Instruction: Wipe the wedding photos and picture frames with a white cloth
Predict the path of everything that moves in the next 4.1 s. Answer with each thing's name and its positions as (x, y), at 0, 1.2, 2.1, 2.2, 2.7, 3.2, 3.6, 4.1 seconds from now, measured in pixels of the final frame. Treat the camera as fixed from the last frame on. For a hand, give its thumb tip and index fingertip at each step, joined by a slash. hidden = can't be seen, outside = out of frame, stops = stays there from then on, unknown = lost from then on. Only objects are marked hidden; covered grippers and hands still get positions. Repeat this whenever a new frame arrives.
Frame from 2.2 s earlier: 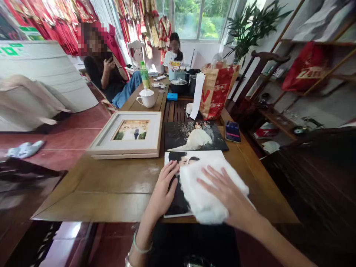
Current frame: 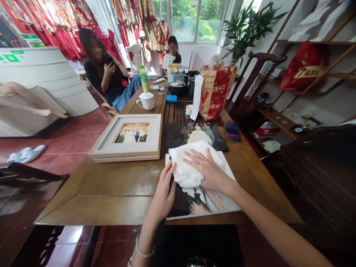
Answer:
white cleaning cloth: (196, 164) (217, 203) (231, 182) (224, 170) (242, 210) (204, 218) (218, 159) (221, 207)
left hand: (175, 180)/(178, 164) (175, 179)/(182, 166) (175, 179)/(183, 169) stops
right hand: (201, 178)/(183, 162) (220, 228)/(198, 200) (228, 193)/(214, 174) (224, 180)/(210, 163) (238, 223)/(222, 202) (192, 244)/(181, 209) (213, 170)/(204, 156) (214, 223)/(200, 200)

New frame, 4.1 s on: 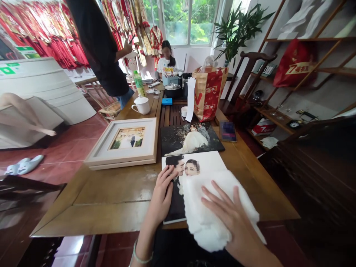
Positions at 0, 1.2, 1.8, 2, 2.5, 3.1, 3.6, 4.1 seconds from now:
white cleaning cloth: (217, 208) (208, 175) (216, 204) (206, 181) (206, 217) (243, 181) stops
white close-up wedding photo of a couple with a yellow back stand: (199, 185) (199, 185) (199, 185) (199, 185) (199, 185) (193, 199) (167, 225) (218, 199)
left hand: (172, 182)/(180, 172) (172, 182)/(180, 172) (172, 182)/(179, 172) (172, 183)/(180, 172) (174, 182)/(177, 169) (169, 193)/(159, 178) (142, 205)/(129, 194) (146, 195)/(138, 179)
right hand: (214, 224)/(198, 202) (213, 192)/(193, 171) (221, 224)/(199, 200) (210, 198)/(191, 176) (208, 250)/(192, 222) (249, 189)/(234, 176) (193, 232)/(172, 224) (210, 215)/(215, 192)

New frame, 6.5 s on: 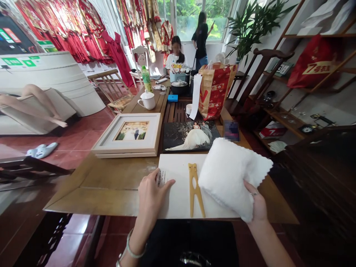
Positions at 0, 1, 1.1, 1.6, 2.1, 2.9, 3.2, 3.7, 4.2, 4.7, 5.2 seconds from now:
white cleaning cloth: (234, 176) (238, 169) (214, 174) (213, 186) (210, 164) (203, 164) (208, 212) (205, 169) (211, 181) (206, 212) (207, 180)
left hand: (171, 179)/(164, 174) (174, 183)/(173, 166) stops
right hand: (240, 180)/(237, 174) (245, 180)/(245, 162) (231, 187)/(220, 174) (217, 196)/(203, 182) (215, 176)/(201, 159) (203, 173)/(191, 159) (209, 222)/(192, 203) (208, 179)/(193, 163) (214, 190)/(199, 174) (208, 222)/(192, 205) (211, 194)/(191, 175)

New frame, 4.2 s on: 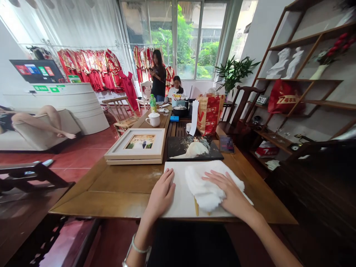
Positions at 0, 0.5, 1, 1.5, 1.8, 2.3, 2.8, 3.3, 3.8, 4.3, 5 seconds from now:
white cleaning cloth: (213, 185) (211, 212) (210, 183) (198, 183) (199, 200) (195, 182) (195, 165) (219, 198) (216, 178) (223, 184) (226, 195)
right hand: (217, 195)/(202, 180) (213, 226)/(197, 207) (215, 198)/(194, 181) (203, 197)/(186, 183) (200, 216)/(183, 202) (200, 195)/(183, 179) (197, 171)/(183, 162) (221, 212)/(205, 198) (218, 191)/(202, 174) (225, 193)/(209, 176) (228, 205)/(211, 187)

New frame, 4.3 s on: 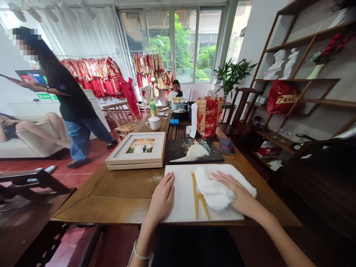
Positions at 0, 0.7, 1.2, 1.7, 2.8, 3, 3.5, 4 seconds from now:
white cleaning cloth: (224, 186) (227, 198) (209, 214) (213, 170) (222, 208) (223, 211) (203, 182) (202, 186)
right hand: (226, 196)/(210, 179) (230, 208)/(212, 190) (214, 229)/(191, 209) (215, 181)/(200, 166) (228, 224)/(204, 200) (229, 228)/(204, 204) (209, 201)/(189, 179) (208, 198)/(190, 184)

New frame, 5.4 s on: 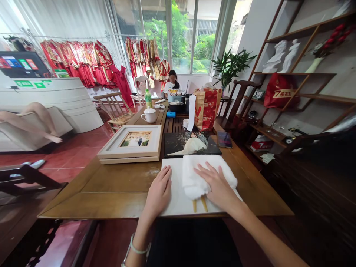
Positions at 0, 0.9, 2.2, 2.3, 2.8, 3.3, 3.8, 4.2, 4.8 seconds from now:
white cleaning cloth: (208, 176) (220, 192) (219, 190) (212, 178) (220, 208) (206, 170) (211, 200) (194, 167) (198, 186)
right hand: (215, 192)/(194, 170) (224, 204)/(207, 184) (220, 199)/(208, 186) (214, 185)/(202, 173) (222, 220)/(206, 199) (211, 182)/(196, 166) (216, 210)/(197, 193) (199, 179)/(184, 165) (203, 200)/(186, 182)

